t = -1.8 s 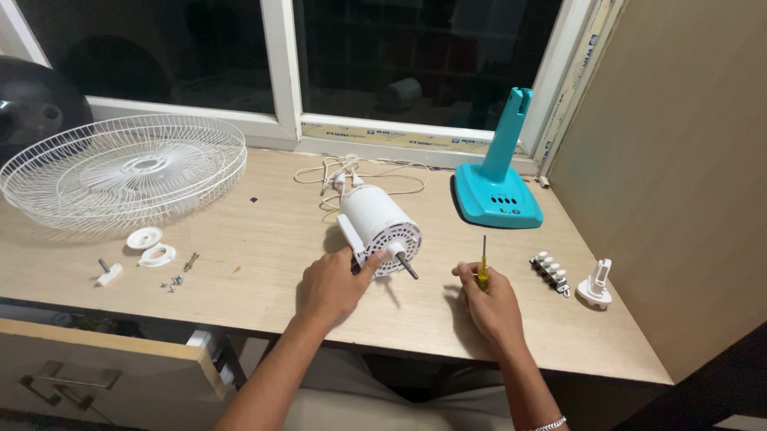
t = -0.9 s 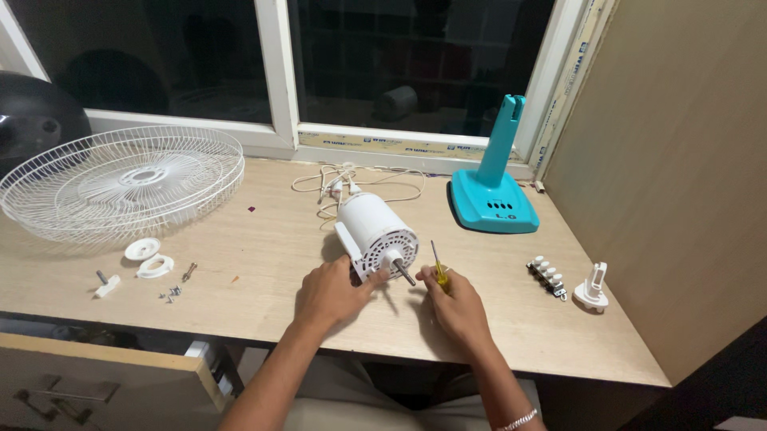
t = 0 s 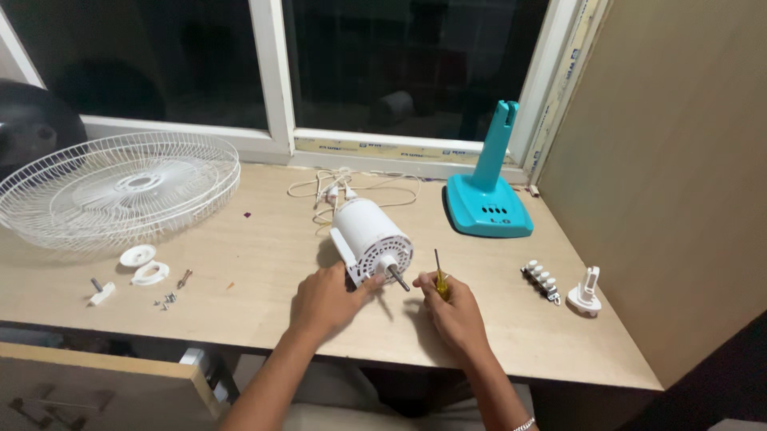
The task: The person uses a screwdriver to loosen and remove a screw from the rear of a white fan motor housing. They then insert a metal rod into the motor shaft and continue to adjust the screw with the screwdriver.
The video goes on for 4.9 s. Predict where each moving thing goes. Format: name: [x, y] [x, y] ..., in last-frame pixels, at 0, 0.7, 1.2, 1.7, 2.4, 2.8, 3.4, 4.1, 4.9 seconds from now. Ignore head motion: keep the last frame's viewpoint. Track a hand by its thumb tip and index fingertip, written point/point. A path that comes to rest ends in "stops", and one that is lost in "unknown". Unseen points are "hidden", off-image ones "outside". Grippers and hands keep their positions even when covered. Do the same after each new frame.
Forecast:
yellow-handled screwdriver: [441, 280] [438, 283] [435, 280] [435, 280] [433, 280] [435, 279] [436, 267] [428, 275] [426, 277]
right hand: [421, 278]/[415, 291] [418, 281]/[413, 293] [417, 281]/[413, 292] [417, 281]/[413, 292] [417, 284]/[413, 292] [419, 280]/[414, 291] [438, 271]/[425, 278] [423, 279]/[420, 280] [420, 281]/[417, 284]

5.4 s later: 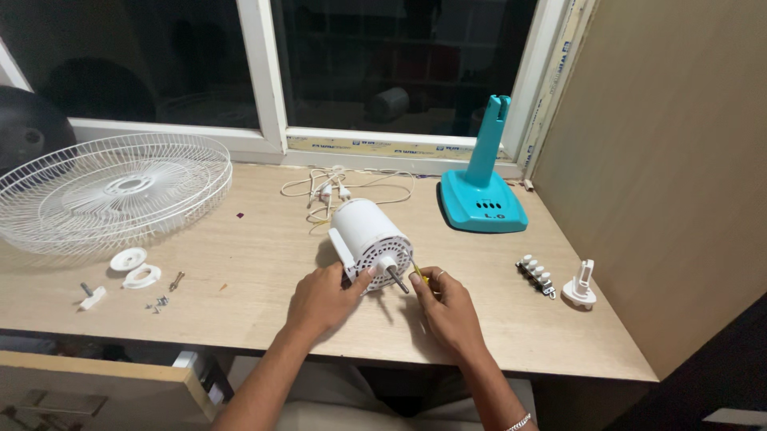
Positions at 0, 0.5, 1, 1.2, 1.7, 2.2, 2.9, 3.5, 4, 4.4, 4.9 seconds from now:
white fan motor housing: [369, 243] [369, 243] [371, 244] [370, 243] [371, 242] [370, 243] [373, 242] [384, 242] [442, 234] [453, 231] [450, 231]
yellow-handled screwdriver: [421, 275] [419, 273] [420, 269] [418, 269] [411, 273] [417, 270] [422, 287] [470, 272] [497, 278] stops
left hand: [374, 271]/[354, 283] [374, 272]/[355, 286] [375, 272]/[355, 288] [374, 272]/[355, 289] [374, 271]/[354, 286] [374, 270]/[352, 285] [377, 270]/[359, 292] [395, 267]/[379, 279] [454, 256]/[432, 264] stops
right hand: [414, 278]/[412, 281] [413, 278]/[412, 281] [423, 276]/[411, 268] [422, 276]/[412, 270] [412, 278]/[410, 269] [415, 278]/[418, 270] [408, 285]/[407, 280] [460, 270]/[461, 261] [482, 264]/[480, 267] stops

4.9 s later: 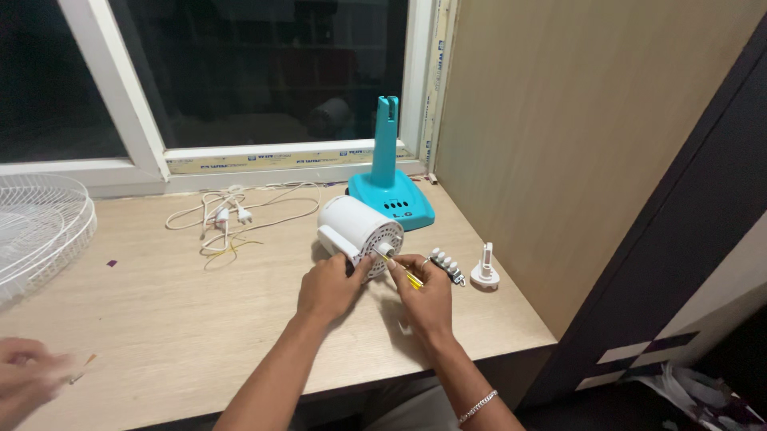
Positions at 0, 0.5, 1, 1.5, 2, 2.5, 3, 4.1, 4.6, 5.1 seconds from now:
white fan motor housing: [360, 235] [361, 232] [354, 232] [350, 234] [337, 239] [325, 252] [323, 255] [317, 255] [339, 239] [340, 238]
yellow-handled screwdriver: [409, 275] [407, 274] [403, 276] [401, 278] [398, 270] [389, 279] [371, 301] [373, 299] [397, 279] [395, 284]
left hand: [372, 258]/[354, 274] [373, 256]/[354, 272] [365, 256]/[345, 276] [362, 258]/[341, 272] [345, 269]/[332, 290] [322, 295]/[311, 291] [326, 293]/[310, 296] [329, 295]/[306, 309] [345, 278]/[327, 287] [345, 277]/[330, 283]
right hand: [391, 264]/[391, 262] [391, 266]/[392, 262] [387, 269]/[387, 264] [384, 271]/[384, 266] [385, 270]/[387, 254] [378, 280]/[379, 267] [356, 301]/[361, 291] [358, 297]/[362, 290] [384, 276]/[390, 275] [382, 282]/[387, 280]

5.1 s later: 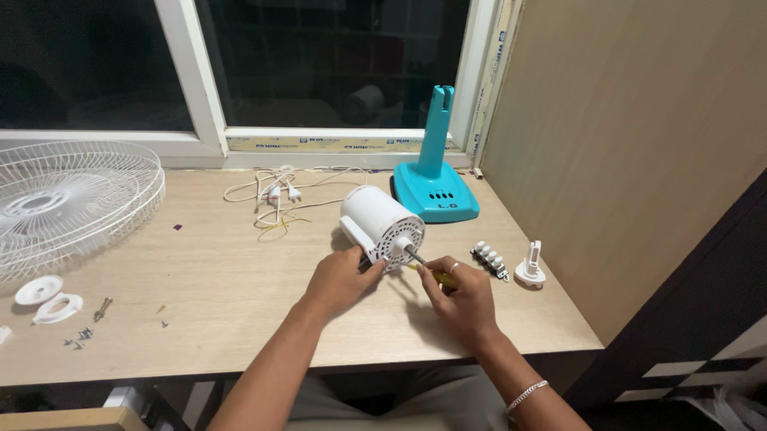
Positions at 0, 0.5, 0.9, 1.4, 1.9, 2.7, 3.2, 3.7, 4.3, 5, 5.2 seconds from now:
white fan motor housing: [381, 225] [381, 225] [381, 226] [381, 226] [378, 228] [345, 250] [340, 254] stops
yellow-handled screwdriver: [434, 274] [433, 271] [424, 273] [415, 270] [413, 271] [391, 304] [382, 311] [385, 312] [381, 305] [374, 302] [374, 304]
left hand: [384, 263]/[368, 268] [384, 262]/[368, 269] [384, 262]/[366, 268] [383, 262]/[367, 267] [383, 263]/[366, 270] [351, 289]/[341, 290] [345, 301]/[326, 304] [349, 298]/[330, 304] stops
right hand: [421, 271]/[425, 270] [418, 270]/[422, 259] [410, 275]/[415, 263] [410, 278]/[411, 268] [419, 283]/[408, 268] [389, 316]/[394, 299] [385, 328]/[381, 304] [382, 324]/[386, 305] [396, 324]/[374, 305] [386, 321]/[371, 304] [380, 322]/[375, 305]

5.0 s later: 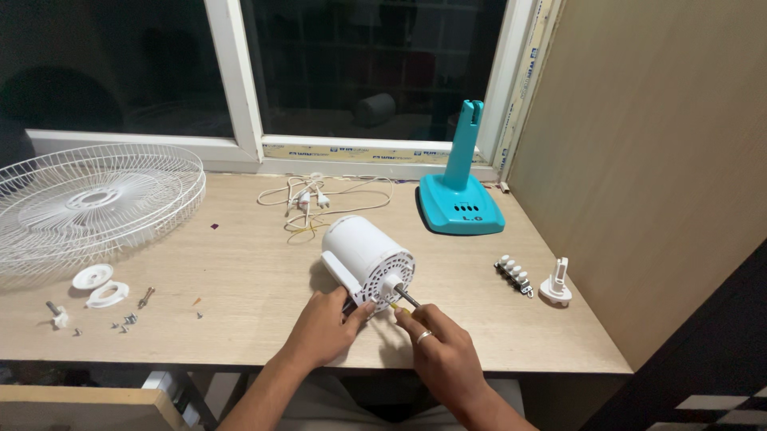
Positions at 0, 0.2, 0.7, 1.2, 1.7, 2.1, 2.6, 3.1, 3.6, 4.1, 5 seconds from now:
yellow-handled screwdriver: [398, 309] [398, 311] [398, 311] [411, 314] [398, 308] [409, 314] stops
right hand: [408, 328]/[395, 310] [403, 329]/[398, 312] [400, 323]/[405, 316] [406, 316]/[413, 304] [403, 322]/[401, 310] [404, 320]/[408, 310] [399, 325]/[406, 305] [406, 316]/[411, 311] [406, 326]/[408, 313] [406, 319]/[418, 310] [406, 324]/[416, 316]

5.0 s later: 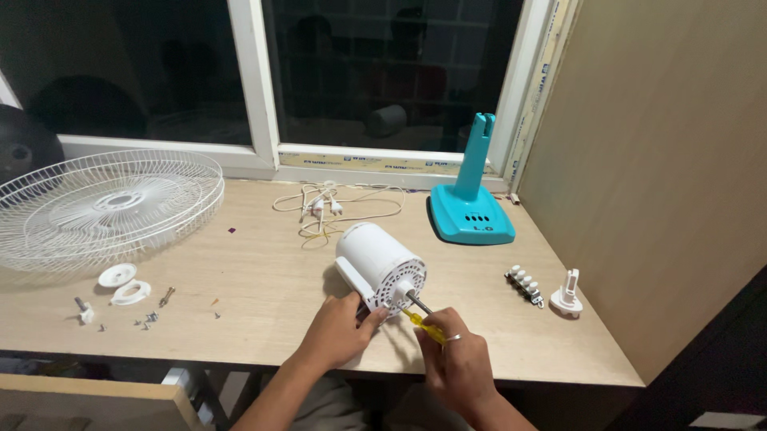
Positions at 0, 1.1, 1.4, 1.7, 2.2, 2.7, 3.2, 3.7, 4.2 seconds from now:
right hand: [419, 332]/[429, 324] [415, 330]/[428, 324] [414, 330]/[428, 326] [418, 332]/[430, 317] [411, 334]/[426, 322] [415, 330]/[422, 318] [414, 334]/[420, 321] [412, 329]/[414, 319] [411, 329]/[417, 312]

